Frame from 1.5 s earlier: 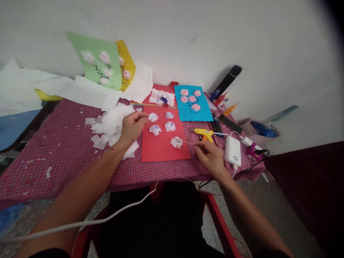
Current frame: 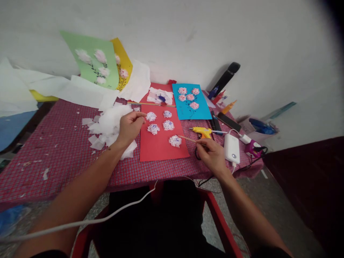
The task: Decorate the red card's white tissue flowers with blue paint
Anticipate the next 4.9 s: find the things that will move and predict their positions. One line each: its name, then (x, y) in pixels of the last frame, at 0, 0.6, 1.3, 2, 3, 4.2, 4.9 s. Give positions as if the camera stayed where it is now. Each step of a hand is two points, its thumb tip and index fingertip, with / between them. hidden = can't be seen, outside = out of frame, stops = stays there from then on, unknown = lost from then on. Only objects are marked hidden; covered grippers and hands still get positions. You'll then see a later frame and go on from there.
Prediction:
wooden craft stick: (188, 139) (187, 139) (187, 140) (184, 141) (186, 141) (191, 148) (190, 147)
right hand: (198, 144)/(195, 143) (198, 145)/(194, 145) (197, 146)/(193, 145) (195, 147)/(191, 146) (196, 148)/(192, 147) (203, 153)/(200, 153) (201, 153)/(199, 151)

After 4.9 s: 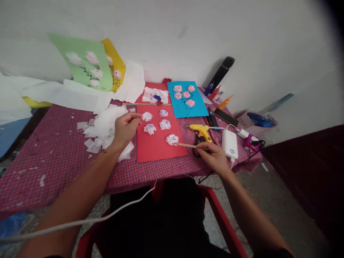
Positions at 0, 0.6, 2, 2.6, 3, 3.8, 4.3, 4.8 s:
wooden craft stick: (187, 145) (188, 144) (190, 140) (183, 114) (167, 99) (167, 96) (194, 131) (192, 134)
right hand: (199, 150)/(197, 149) (198, 146)/(197, 146) (201, 140)/(201, 140) (193, 116)/(192, 114) (174, 100)/(171, 99) (177, 98)/(174, 97) (203, 130)/(203, 130) (201, 133)/(202, 134)

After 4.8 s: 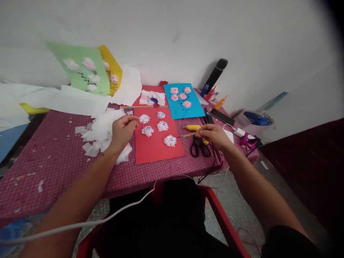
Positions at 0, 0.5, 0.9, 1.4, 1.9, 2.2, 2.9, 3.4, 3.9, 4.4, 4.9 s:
wooden craft stick: (189, 135) (189, 137) (188, 140) (188, 138) (187, 141) (182, 138) (179, 139) (182, 137) (183, 135) (182, 139) (181, 140)
right hand: (197, 133)/(199, 134) (200, 137)/(200, 137) (197, 139)/(197, 139) (197, 137)/(197, 137) (196, 139)/(196, 139) (193, 137)/(193, 137) (188, 139)/(188, 140) (191, 138)/(190, 138) (195, 138)/(192, 137) (193, 141)/(190, 141) (192, 142)/(189, 142)

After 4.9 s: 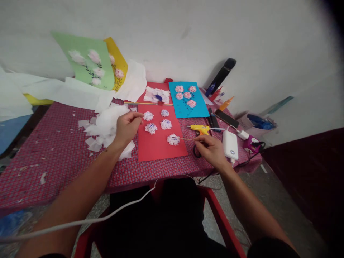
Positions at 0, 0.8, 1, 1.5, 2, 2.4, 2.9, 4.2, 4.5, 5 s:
wooden craft stick: (185, 139) (188, 139) (190, 141) (187, 144) (189, 144) (188, 144) (185, 144) (178, 140) (176, 137) (178, 134)
right hand: (197, 142)/(193, 141) (201, 143)/(198, 143) (202, 145)/(199, 144) (197, 149)/(195, 149) (201, 149)/(199, 148) (200, 149)/(197, 149) (196, 148)/(194, 148) (190, 143)/(185, 144) (187, 139)/(182, 140) (190, 135)/(186, 137)

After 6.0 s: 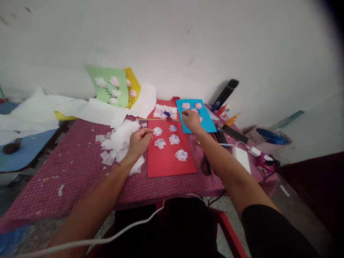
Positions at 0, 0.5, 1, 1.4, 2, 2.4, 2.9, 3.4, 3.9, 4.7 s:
wooden craft stick: (176, 113) (177, 115) (193, 156) (193, 158) (193, 156) (195, 155) (198, 159) (197, 161) (196, 164) (197, 164)
right hand: (184, 115)/(180, 114) (185, 116)/(182, 115) (206, 161)/(202, 161) (205, 163)/(201, 162) (204, 161)/(200, 161) (207, 161)/(202, 160) (212, 167)/(208, 165) (211, 170)/(208, 168) (208, 173)/(203, 171) (209, 174)/(205, 171)

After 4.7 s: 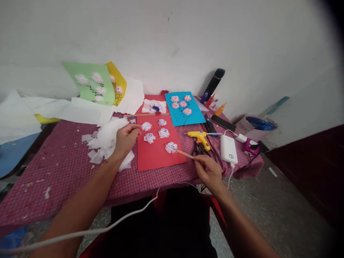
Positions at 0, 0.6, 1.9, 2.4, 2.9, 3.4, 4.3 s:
wooden craft stick: (185, 154) (186, 153) (184, 152) (177, 152) (177, 151) (176, 130) (165, 109)
right hand: (197, 162)/(192, 160) (199, 162)/(195, 160) (196, 157)/(191, 156) (188, 157)/(183, 156) (187, 156)/(180, 153) (187, 135)/(182, 134) (175, 111)/(171, 110)

